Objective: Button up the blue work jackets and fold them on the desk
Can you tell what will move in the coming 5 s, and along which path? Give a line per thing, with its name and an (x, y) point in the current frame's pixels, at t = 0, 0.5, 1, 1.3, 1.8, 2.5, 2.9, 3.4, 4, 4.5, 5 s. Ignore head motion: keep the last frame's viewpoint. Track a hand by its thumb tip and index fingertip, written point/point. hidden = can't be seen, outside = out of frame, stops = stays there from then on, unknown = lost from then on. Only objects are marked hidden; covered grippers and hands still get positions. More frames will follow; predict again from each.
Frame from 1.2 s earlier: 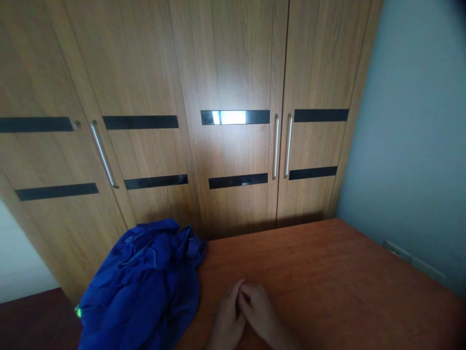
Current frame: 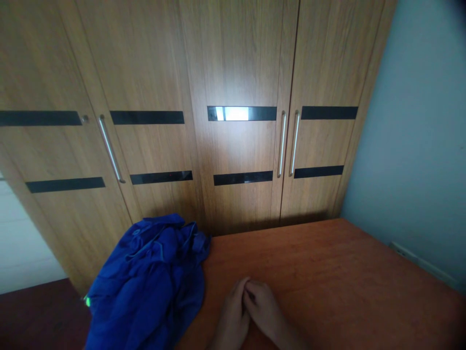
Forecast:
left hand: (243, 308)/(250, 280) (242, 308)/(251, 281) (244, 309)/(253, 283) (245, 309)/(252, 283) (245, 309)/(252, 283) (245, 309)/(253, 283) (246, 308)/(253, 283) (245, 307)/(253, 282) (238, 292)/(245, 269) (164, 233)/(140, 219) unknown
right hand: (246, 293)/(241, 301) (247, 295)/(241, 303) (247, 295)/(242, 304) (247, 294)/(242, 304) (247, 294)/(242, 304) (248, 295)/(242, 305) (247, 295)/(242, 304) (248, 294)/(242, 304) (265, 273)/(263, 285) stops

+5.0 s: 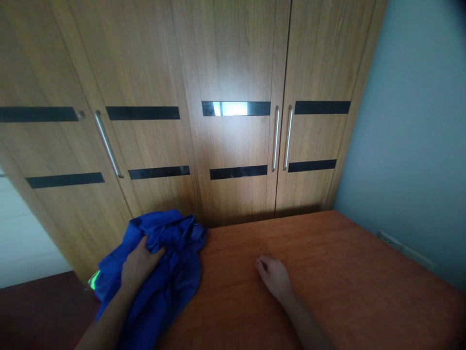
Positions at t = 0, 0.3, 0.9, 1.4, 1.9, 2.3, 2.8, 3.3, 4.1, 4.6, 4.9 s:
blue work jacket with neon stripes: (154, 262) (156, 259) (180, 236) (242, 274) (240, 283) (245, 283) (249, 284) (252, 279) (250, 267) (254, 211) (244, 251)
right hand: (260, 261)/(258, 270) (259, 260)/(258, 270) (269, 248)/(262, 256) (281, 252)/(283, 242) (300, 246)/(298, 233) (329, 244)/(322, 232) (299, 223)/(293, 219) (281, 226)/(276, 225) (310, 170)/(300, 164) (329, 11)/outside (255, 151)/(247, 129)

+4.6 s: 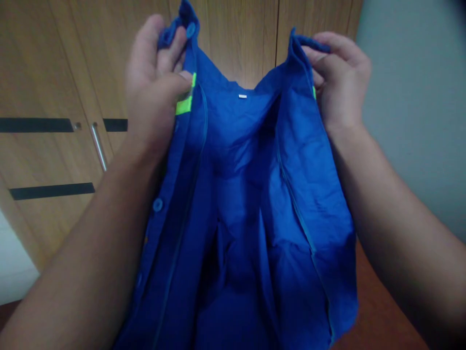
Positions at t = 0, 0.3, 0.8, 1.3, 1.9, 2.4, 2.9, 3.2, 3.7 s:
blue work jacket with neon stripes: (244, 219) (238, 257) (243, 289) (244, 293) (243, 295) (234, 293) (250, 301) (251, 297) (249, 300)
left hand: (188, 72)/(178, 27) (245, 168)/(237, 147) (204, 274)/(209, 263) (180, 313)/(188, 295) (197, 310)/(198, 318) (153, 285)/(150, 281) unknown
right hand: (300, 61)/(299, 37) (248, 163)/(241, 143) (274, 256)/(265, 240) (299, 247)/(296, 240) (296, 319)/(291, 309) (325, 251)/(323, 248) (280, 303)/(278, 300) outside/(240, 313) (273, 339)/(255, 317)

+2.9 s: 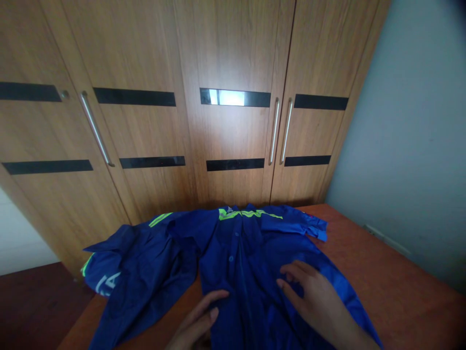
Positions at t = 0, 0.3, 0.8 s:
right hand: (282, 282)/(279, 278) (239, 325)/(240, 289) (273, 313)/(256, 293)

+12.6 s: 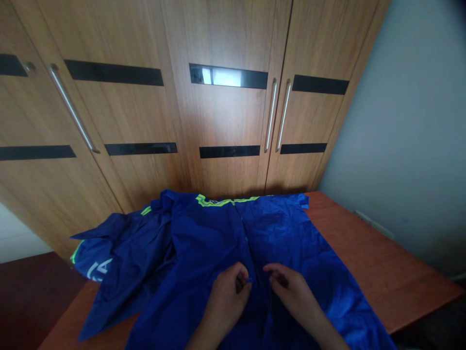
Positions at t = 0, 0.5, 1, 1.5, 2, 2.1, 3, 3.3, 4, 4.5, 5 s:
left hand: (247, 285)/(250, 284) (240, 273)/(237, 274) (240, 269)/(237, 272) (240, 269)/(238, 273) (243, 271)/(241, 276) (243, 271)/(240, 275) (253, 278)/(255, 278) (253, 279)/(257, 282) (253, 273)/(253, 280) (249, 278)/(254, 282) (245, 277)/(250, 280)
right hand: (270, 276)/(261, 272) (266, 272)/(257, 275) (259, 283)/(250, 291) (255, 276)/(249, 284) (258, 282)/(252, 270) (262, 279)/(254, 271) (260, 267)/(259, 269) (256, 270)/(255, 272) (260, 277)/(254, 281) (258, 273)/(257, 276) (260, 256)/(256, 259)

